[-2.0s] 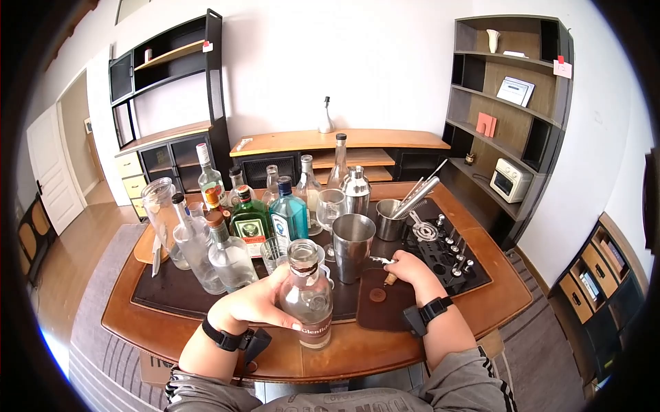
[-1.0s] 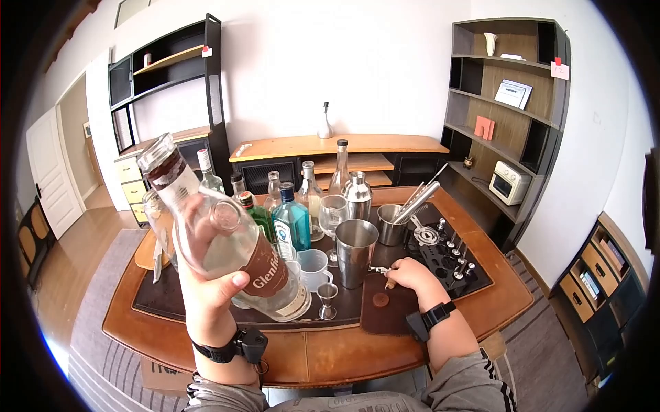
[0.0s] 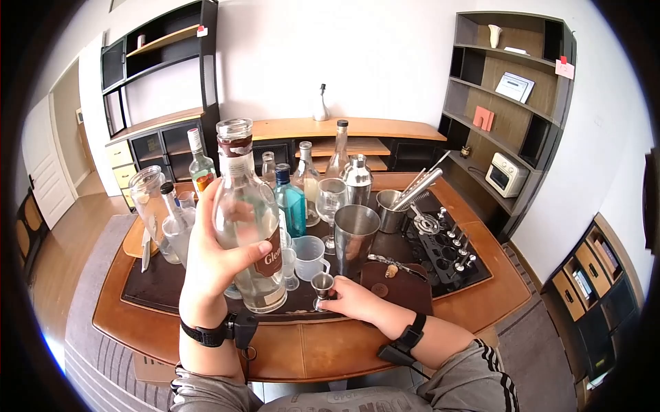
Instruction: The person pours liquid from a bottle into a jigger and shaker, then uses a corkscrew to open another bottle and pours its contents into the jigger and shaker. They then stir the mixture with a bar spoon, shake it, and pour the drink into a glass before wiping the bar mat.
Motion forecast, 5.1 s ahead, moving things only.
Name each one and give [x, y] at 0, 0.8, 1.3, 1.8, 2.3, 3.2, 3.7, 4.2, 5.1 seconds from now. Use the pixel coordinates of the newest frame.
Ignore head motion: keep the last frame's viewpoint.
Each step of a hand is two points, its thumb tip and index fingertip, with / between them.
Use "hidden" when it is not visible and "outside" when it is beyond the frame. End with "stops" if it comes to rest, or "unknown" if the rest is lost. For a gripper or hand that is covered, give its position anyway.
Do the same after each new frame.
clear Glenfiddich bottle with brown label: [251, 233] [278, 245] [276, 287] [288, 301] [249, 293] [246, 282] stops
small steel jigger: [323, 290] [402, 279] [433, 293] [430, 302] [413, 304] [401, 301] [393, 300] stops
left hand: [267, 248]/[225, 179] [298, 283]/[248, 207] [289, 334]/[254, 243] [278, 331]/[280, 270] [246, 315]/[275, 271] [243, 302]/[283, 265] stops
right hand: [319, 306]/[323, 294] [347, 302]/[350, 286] [350, 305]/[355, 289] [346, 301]/[353, 287] [338, 310]/[345, 300] [335, 311]/[339, 300] [333, 308]/[335, 298] stops

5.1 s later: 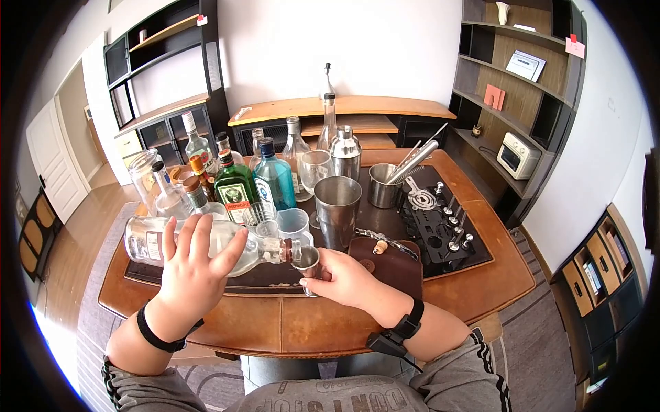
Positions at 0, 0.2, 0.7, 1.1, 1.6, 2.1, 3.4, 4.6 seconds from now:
clear Glenfiddich bottle with brown label: [210, 244] [210, 244] [212, 244] [211, 243] [226, 249] [204, 245] [222, 261] [243, 259]
small steel jigger: [306, 264] [306, 264] [307, 264] [306, 265] [308, 266] [320, 255] [351, 144] [302, 261]
right hand: [305, 282]/[307, 270] [304, 282]/[308, 270] [304, 282]/[308, 271] [304, 282]/[308, 272] [304, 282]/[308, 273] [312, 271]/[313, 257] [370, 144]/[362, 129] [299, 272]/[294, 253]

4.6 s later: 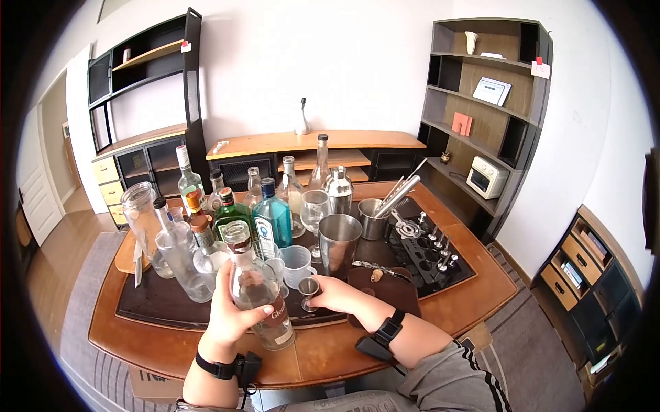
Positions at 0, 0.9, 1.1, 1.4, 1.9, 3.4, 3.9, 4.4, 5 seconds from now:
metal waiter's corkscrew: [381, 269] [381, 269] [381, 269] [369, 266] [370, 261] [356, 343] [359, 369] [356, 360] [380, 384]
small tan cork: [376, 275] [376, 275] [376, 275] [376, 275] [376, 272] [357, 368] [353, 370] [349, 373] [355, 382]
left hand: [270, 311]/[234, 258] [273, 311]/[236, 257] [274, 314]/[236, 258] [272, 319]/[232, 259] [261, 312]/[229, 257] [362, 368]/[353, 357] [361, 378]/[356, 374] [358, 377]/[360, 362] [361, 393]/[370, 377]
right hand: [307, 304]/[299, 287] [365, 274]/[360, 270] [387, 261]/[377, 254] [384, 268]/[376, 261] [385, 261]/[380, 258] [361, 358]/[359, 347] [364, 377]/[365, 366] [363, 369]/[362, 357] [380, 386]/[377, 391]

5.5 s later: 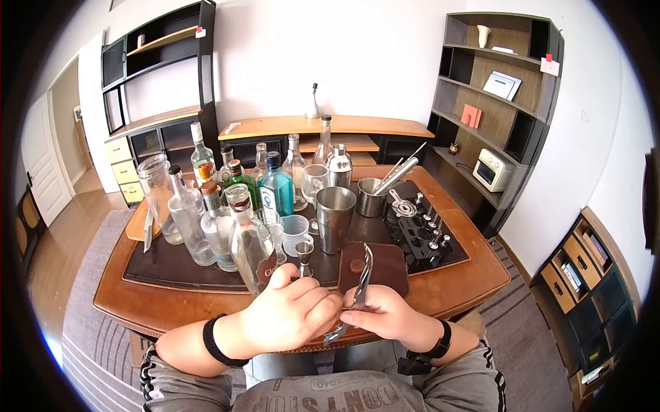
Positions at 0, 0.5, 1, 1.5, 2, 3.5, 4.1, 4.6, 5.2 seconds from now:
metal waiter's corkscrew: [359, 296] [353, 340] [360, 297] [364, 345] [366, 292] [348, 360] [365, 353] [460, 191] [422, 198]
small tan cork: [325, 330] [323, 330] [335, 315] [330, 338] [337, 312] [322, 340] [311, 342] [256, 308] [213, 281]
left hand: [330, 315]/[335, 302] [333, 344]/[331, 333] [335, 322]/[332, 306] [335, 353]/[343, 340] [338, 325]/[339, 297] [318, 331]/[332, 334] [301, 341]/[314, 346] [266, 330]/[271, 299] [208, 290]/[218, 274]
right hand: [342, 319]/[346, 318] [358, 327]/[360, 325] [345, 323]/[337, 318] [357, 337]/[361, 329] [354, 320]/[365, 321] [348, 341]/[355, 333] [358, 338]/[365, 331] [447, 200]/[449, 210] [415, 197]/[421, 195]

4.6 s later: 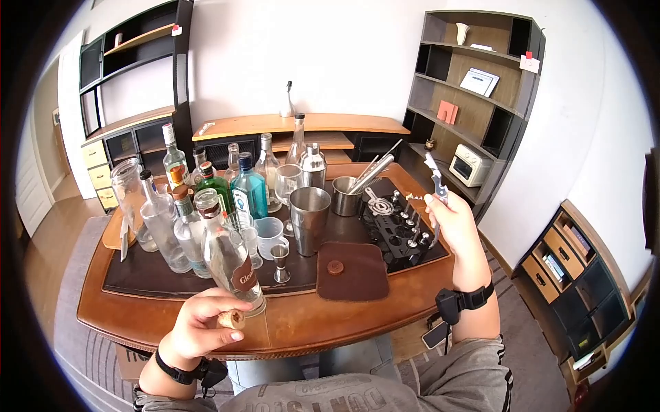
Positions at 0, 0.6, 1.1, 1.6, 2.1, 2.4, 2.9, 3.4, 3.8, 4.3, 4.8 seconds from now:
metal waiter's corkscrew: [439, 188] [399, 196] [363, 219] [352, 232] [347, 243] stops
small tan cork: [232, 319] [187, 295] [180, 286] [184, 291] [166, 270] [179, 190] [201, 184] [202, 188] [201, 188] [212, 196] hidden
left hand: [245, 342]/[248, 309] [181, 304]/[191, 285] [183, 295]/[181, 281] [184, 300]/[184, 286] [168, 274]/[162, 254] [186, 199]/[179, 180] [205, 193]/[198, 183] [202, 198]/[195, 190] [204, 198]/[195, 190] [211, 186]/[212, 184] [207, 186]/[215, 187]
right hand: [426, 199]/[428, 208] [391, 195]/[397, 193] [359, 223]/[366, 222] [350, 237]/[358, 234] [351, 249]/[354, 244] [350, 251]/[353, 244] [351, 248]/[352, 237] [348, 252]/[350, 245] stops

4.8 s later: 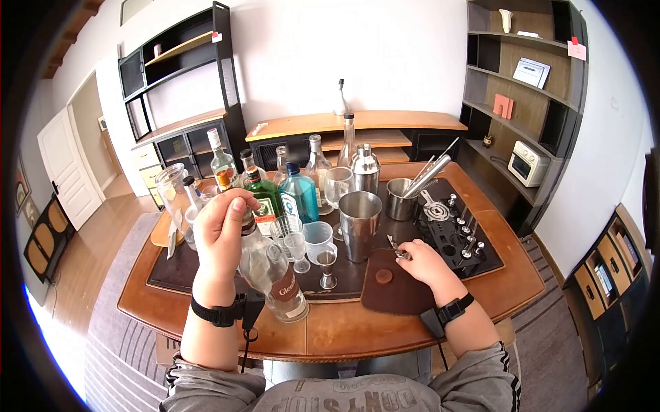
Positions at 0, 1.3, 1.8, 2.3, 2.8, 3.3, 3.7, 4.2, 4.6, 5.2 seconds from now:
clear Glenfiddich bottle with brown label: [270, 272] [270, 272] [277, 275] [273, 281] stops
round brown bottle cap: [384, 276] [384, 275] [333, 199] [253, 190] [239, 190] [239, 201] [239, 208] [240, 213] [239, 213] [240, 207]
left hand: [241, 198]/[250, 198] [258, 217]/[253, 198] [273, 236]/[261, 209] [265, 226]/[245, 207] [265, 226]/[243, 204] [261, 230]/[223, 188] [262, 232]/[228, 186] [261, 232]/[233, 189] [262, 229]/[229, 185] [262, 228]/[225, 180]
right hand: [400, 261]/[401, 250] [383, 286]/[380, 271] [323, 221]/[321, 198] [248, 178]/[235, 181] [230, 196]/[224, 183] [232, 216]/[225, 195] [231, 218]/[228, 198] [236, 222]/[229, 203] [240, 235]/[229, 203] [243, 239]/[241, 187]

